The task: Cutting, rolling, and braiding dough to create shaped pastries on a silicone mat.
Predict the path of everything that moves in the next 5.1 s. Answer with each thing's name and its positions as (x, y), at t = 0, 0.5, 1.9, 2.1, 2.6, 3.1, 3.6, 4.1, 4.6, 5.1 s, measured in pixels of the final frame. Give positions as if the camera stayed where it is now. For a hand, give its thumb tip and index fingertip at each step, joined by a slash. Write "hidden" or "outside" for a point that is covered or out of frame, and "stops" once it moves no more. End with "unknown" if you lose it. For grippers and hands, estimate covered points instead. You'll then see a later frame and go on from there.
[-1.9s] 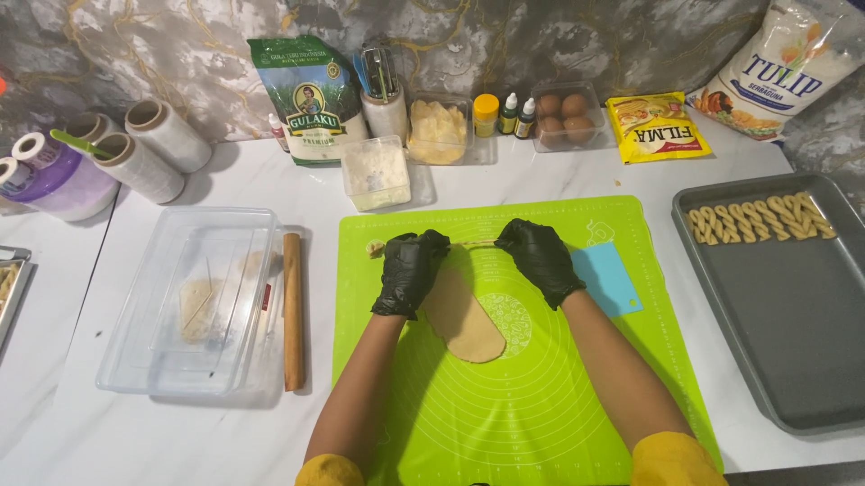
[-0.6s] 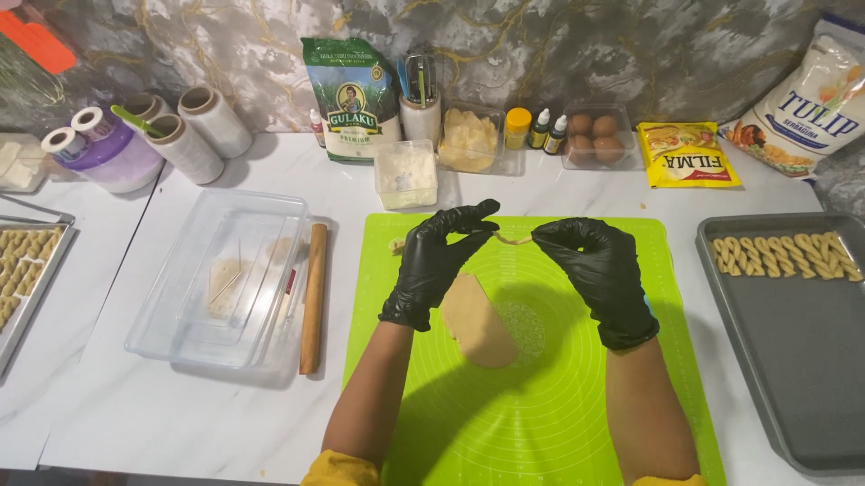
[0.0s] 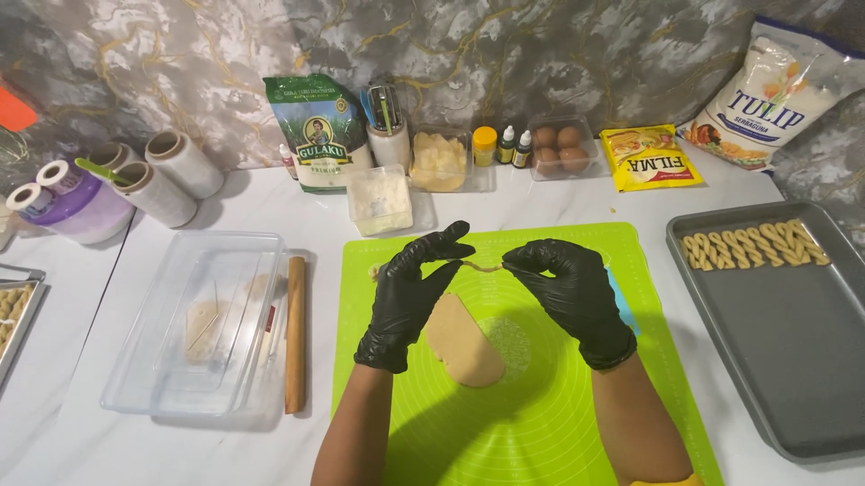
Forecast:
thin dough strand: (482, 269) (478, 288) (489, 300) (496, 295) (493, 288) (475, 309) (449, 307) (427, 305) (408, 303) hidden
left hand: (465, 261)/(463, 233) (472, 276)/(471, 233) (484, 308)/(478, 224) (499, 308)/(503, 269) (488, 290)/(491, 283) (491, 311)/(491, 278) (397, 288)/(412, 283) (408, 305)/(410, 275) (410, 311)/(407, 290) (405, 306)/(409, 283)
right hand: (508, 262)/(510, 253) (497, 280)/(496, 268) (504, 305)/(502, 281) (508, 297)/(504, 276) (513, 284)/(509, 273) (480, 300)/(478, 289) (562, 296)/(570, 271) (562, 303)/(627, 282) (567, 315)/(623, 293) (566, 317)/(619, 294)

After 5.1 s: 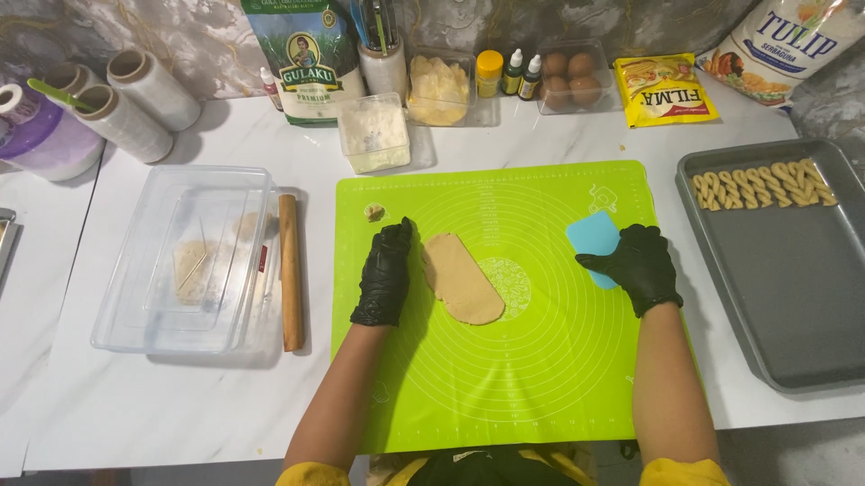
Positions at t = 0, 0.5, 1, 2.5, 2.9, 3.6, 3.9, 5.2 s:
blue plastic dough scraper: (596, 244) (596, 244) (596, 244) (596, 244) (596, 244) (589, 251) (589, 252) (468, 234)
left hand: (403, 246)/(406, 222) (406, 230)/(409, 222) (410, 235)/(416, 223) (410, 232)/(409, 225) (409, 233)/(408, 226) (410, 233)/(409, 225) (410, 233)/(410, 225) (468, 267)/(449, 224)
right hand: (570, 255)/(624, 233) (568, 259)/(622, 237) (565, 261)/(617, 237) (556, 263)/(612, 235) (566, 275)/(599, 207) (580, 287)/(590, 210) (578, 287)/(590, 211) (480, 251)/(481, 197)

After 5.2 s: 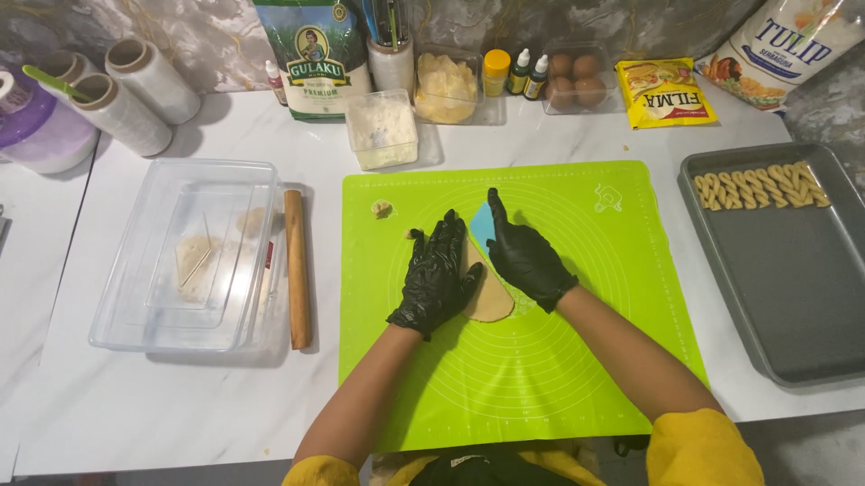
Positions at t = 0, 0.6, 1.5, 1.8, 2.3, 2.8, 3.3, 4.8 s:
blue plastic dough scraper: (485, 229) (467, 227) (465, 228) (464, 227) (466, 234) (468, 241) (483, 262) (550, 230)
left hand: (479, 264)/(460, 221) (460, 249)/(452, 214) (464, 250)/(459, 220) (462, 250)/(456, 223) (471, 248)/(459, 221) (461, 251)/(454, 218) (469, 259)/(468, 222) (460, 246)/(460, 217)
right hand: (492, 248)/(493, 194) (477, 248)/(467, 188) (480, 251)/(463, 193) (479, 260)/(463, 204) (473, 266)/(463, 247) (494, 275)/(469, 219) (497, 301)/(484, 243) (550, 243)/(561, 186)

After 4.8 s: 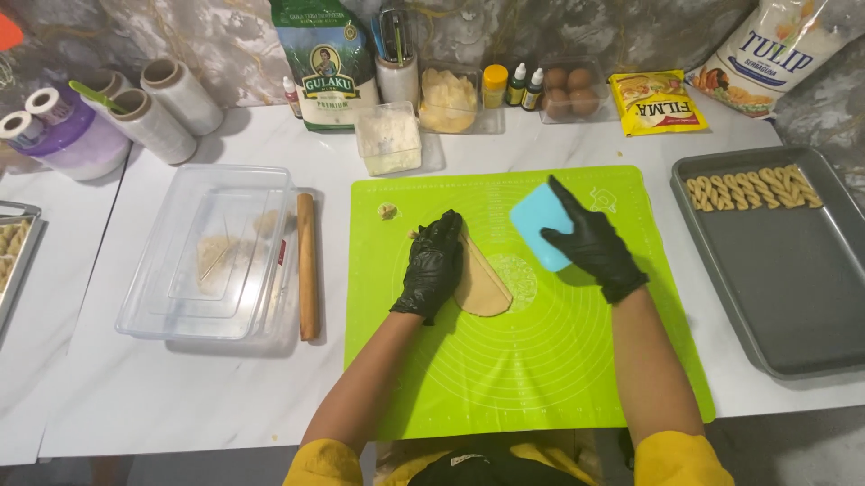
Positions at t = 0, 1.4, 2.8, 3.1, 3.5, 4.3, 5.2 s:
thin dough strip: (491, 269) (490, 209) (489, 210) (489, 209) (491, 206) hidden hidden
blue plastic dough scraper: (543, 225) (613, 221) stops
left hand: (461, 245)/(461, 218) (457, 211)/(460, 199) (477, 204)/(478, 202) (483, 201)/(487, 200) (488, 189)/(493, 193) (493, 206)/(495, 203) (498, 233)/(487, 202)
right hand: (544, 237)/(553, 184) (516, 212)/(517, 193) (505, 208)/(506, 203) (500, 210)/(500, 201) (497, 209)/(498, 205) (495, 212)/(494, 206) (498, 225)/(499, 194)

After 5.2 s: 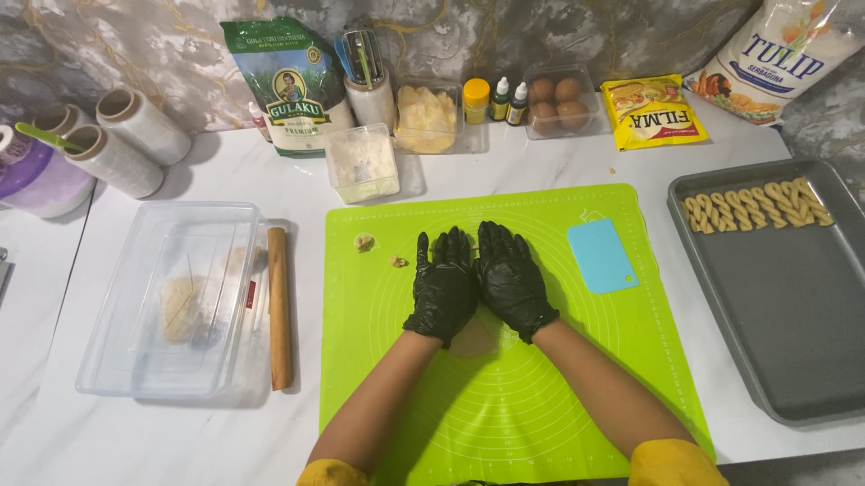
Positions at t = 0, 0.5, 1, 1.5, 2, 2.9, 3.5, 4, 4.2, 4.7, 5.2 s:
left hand: (479, 273)/(467, 238) (478, 266)/(473, 233) (473, 266)/(474, 234) (472, 270)/(475, 227) (473, 276)/(479, 231) (474, 277)/(462, 234) (477, 277)/(472, 238) (477, 277)/(477, 235) (476, 274)/(472, 241) (455, 271)/(449, 240) (482, 287)/(483, 250)
right hand: (479, 262)/(480, 228) (480, 269)/(473, 229) (479, 266)/(473, 232) (489, 264)/(489, 228) (489, 264)/(479, 235) (478, 266)/(471, 233) (492, 268)/(480, 233) (484, 275)/(481, 238) (487, 274)/(484, 241) (494, 274)/(485, 239) (491, 279)/(483, 250)

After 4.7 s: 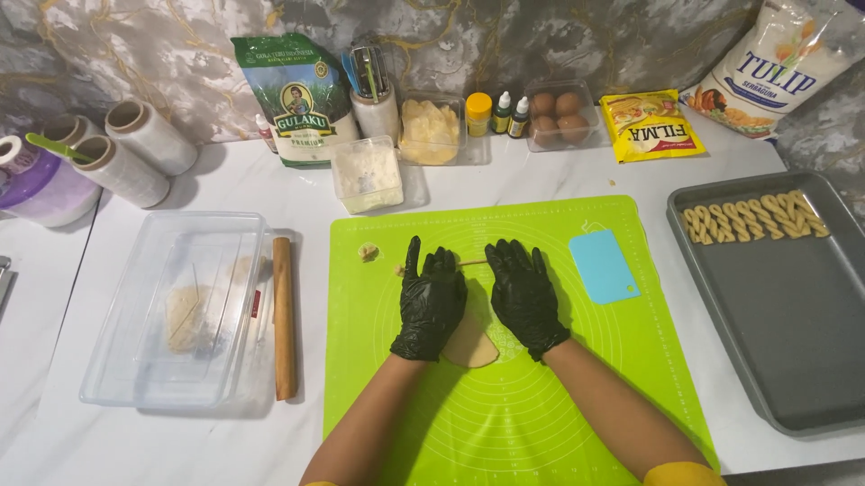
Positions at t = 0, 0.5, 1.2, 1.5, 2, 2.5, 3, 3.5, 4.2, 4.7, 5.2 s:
left hand: (459, 280)/(453, 249) (486, 295)/(487, 258) (484, 291)/(486, 257) (491, 297)/(495, 256) (474, 286)/(453, 249) (472, 289)/(461, 250) (480, 283)/(478, 249) (474, 281)/(473, 245) (474, 291)/(466, 253) stops
right hand: (497, 282)/(489, 248) (495, 288)/(487, 258) (496, 289)/(490, 261) (498, 288)/(493, 259) (512, 282)/(508, 252) (506, 285)/(502, 254) (497, 287)/(484, 256) (498, 280)/(494, 249) (484, 283)/(477, 253) (489, 281)/(491, 251) (485, 285)/(487, 258)

